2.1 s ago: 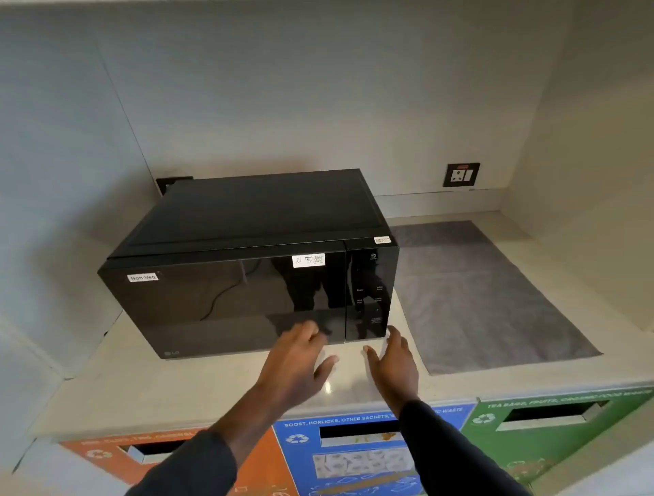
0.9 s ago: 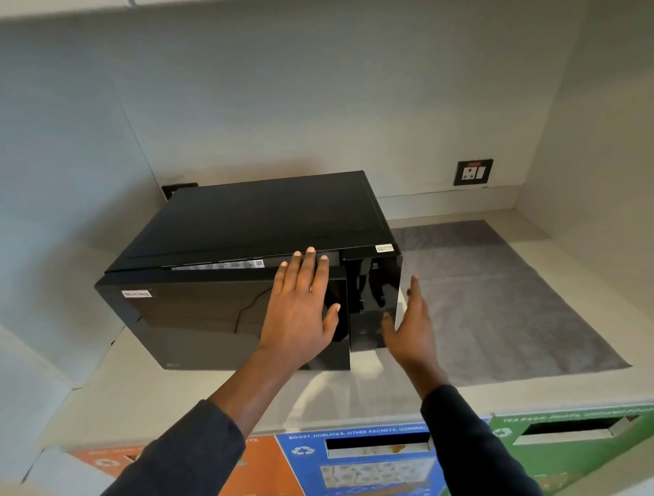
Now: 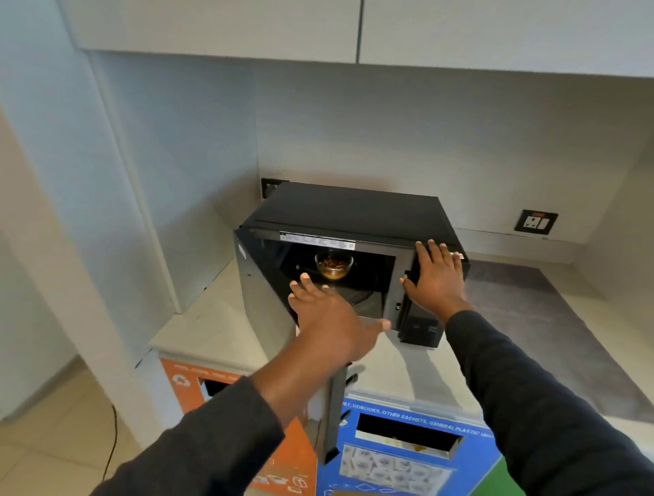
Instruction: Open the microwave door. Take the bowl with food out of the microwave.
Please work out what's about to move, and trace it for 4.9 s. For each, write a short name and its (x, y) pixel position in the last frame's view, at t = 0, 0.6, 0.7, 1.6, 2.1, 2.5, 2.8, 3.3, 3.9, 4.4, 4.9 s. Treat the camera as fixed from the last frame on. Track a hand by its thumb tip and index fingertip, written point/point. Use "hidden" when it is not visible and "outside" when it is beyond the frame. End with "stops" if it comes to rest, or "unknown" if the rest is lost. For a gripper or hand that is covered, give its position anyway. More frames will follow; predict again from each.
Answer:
black microwave door: (286, 343) (206, 335) (195, 334) (209, 308) (209, 308) (209, 308) (209, 308) (209, 308) (209, 308) (209, 308) hidden
glass bowl of orange food: (333, 266) (333, 266) (333, 266) (333, 266) (333, 266) (333, 269) (333, 268) (335, 275) (352, 330) (428, 358) (519, 350)
left hand: (379, 319)/(316, 280) (258, 303)/(242, 267) (249, 304)/(234, 264) (323, 301)/(302, 282) (325, 277)/(315, 270) (316, 259)/(314, 263) (317, 263)/(324, 266) (318, 265)/(326, 269) (335, 330)/(337, 318) (412, 351)/(414, 340) (499, 344)/(505, 334)
right hand: (402, 277)/(421, 242) (403, 280)/(422, 243) (403, 280)/(422, 243) (347, 313)/(368, 291) (349, 281)/(359, 274) (353, 261)/(350, 263) (350, 262)/(346, 263) (351, 271)/(347, 266) (368, 328)/(363, 322) (453, 361)/(442, 354) (538, 362)/(531, 348)

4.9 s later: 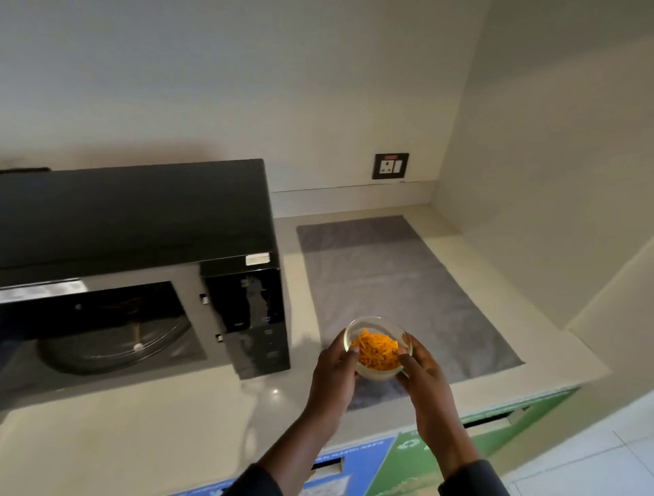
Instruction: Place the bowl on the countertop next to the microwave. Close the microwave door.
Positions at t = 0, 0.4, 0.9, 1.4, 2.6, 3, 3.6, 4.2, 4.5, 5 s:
black microwave door: hidden hidden hidden hidden outside outside (65, 385) (77, 355) stops
glass bowl of orange food: (377, 349) (397, 304) (393, 295) stops
left hand: (355, 346)/(361, 329) (382, 308)/(389, 294) (376, 303)/(383, 285) (372, 332)/(368, 323) outside outside (95, 358)/(81, 291) (107, 300)/(99, 262) (108, 296)/(101, 263) (107, 293)/(102, 263)
right hand: (400, 353)/(391, 337) (419, 304)/(409, 296) (412, 295)/(406, 290) (388, 330)/(397, 325) (183, 333)/(220, 261) (189, 335)/(221, 260) (171, 305)/(226, 258) (190, 294)/(225, 264) (189, 289)/(226, 262) (187, 286)/(227, 263)

